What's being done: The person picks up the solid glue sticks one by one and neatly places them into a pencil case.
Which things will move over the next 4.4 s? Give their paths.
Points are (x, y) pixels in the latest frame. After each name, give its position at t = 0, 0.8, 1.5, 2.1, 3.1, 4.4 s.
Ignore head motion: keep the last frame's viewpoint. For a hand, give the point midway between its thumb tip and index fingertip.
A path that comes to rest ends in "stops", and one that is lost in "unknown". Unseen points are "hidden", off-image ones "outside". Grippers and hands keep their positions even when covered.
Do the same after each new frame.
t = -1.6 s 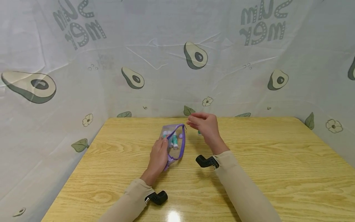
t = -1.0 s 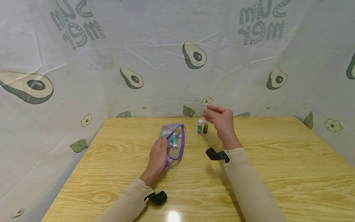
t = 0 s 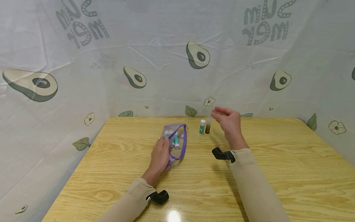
brown glue stick with translucent cap: (208, 126) (208, 127) (207, 126) (210, 124) (210, 115) (194, 120)
right hand: (216, 111) (212, 123) (211, 123) (214, 119) (215, 108) (198, 115)

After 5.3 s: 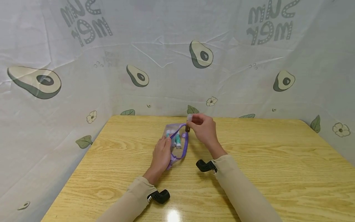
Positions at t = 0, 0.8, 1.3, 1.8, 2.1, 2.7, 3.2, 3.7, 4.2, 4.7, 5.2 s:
brown glue stick with translucent cap: (189, 123) (187, 125) (186, 130) (183, 133) (181, 136) (179, 142) stops
right hand: (192, 119) (191, 121) (190, 126) (188, 129) (186, 131) (185, 135) (186, 134) (191, 124) (193, 117) (194, 114) (194, 113)

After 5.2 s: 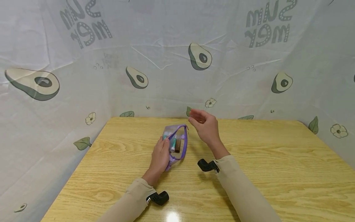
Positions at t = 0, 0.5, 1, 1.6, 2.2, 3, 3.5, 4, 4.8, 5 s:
right hand: (193, 114) (195, 113) (202, 110) (207, 111) (206, 118) (206, 123) stops

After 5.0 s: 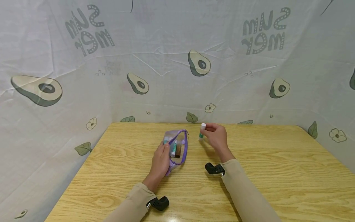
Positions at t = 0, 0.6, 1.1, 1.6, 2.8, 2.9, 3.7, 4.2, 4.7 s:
green glue stick with white cap: (202, 131) (199, 130) (192, 130) (188, 132) (184, 135) (183, 136) (181, 143) (176, 144) (176, 144)
right hand: (206, 128) (202, 126) (196, 126) (191, 127) (186, 131) (186, 131) (187, 138) stops

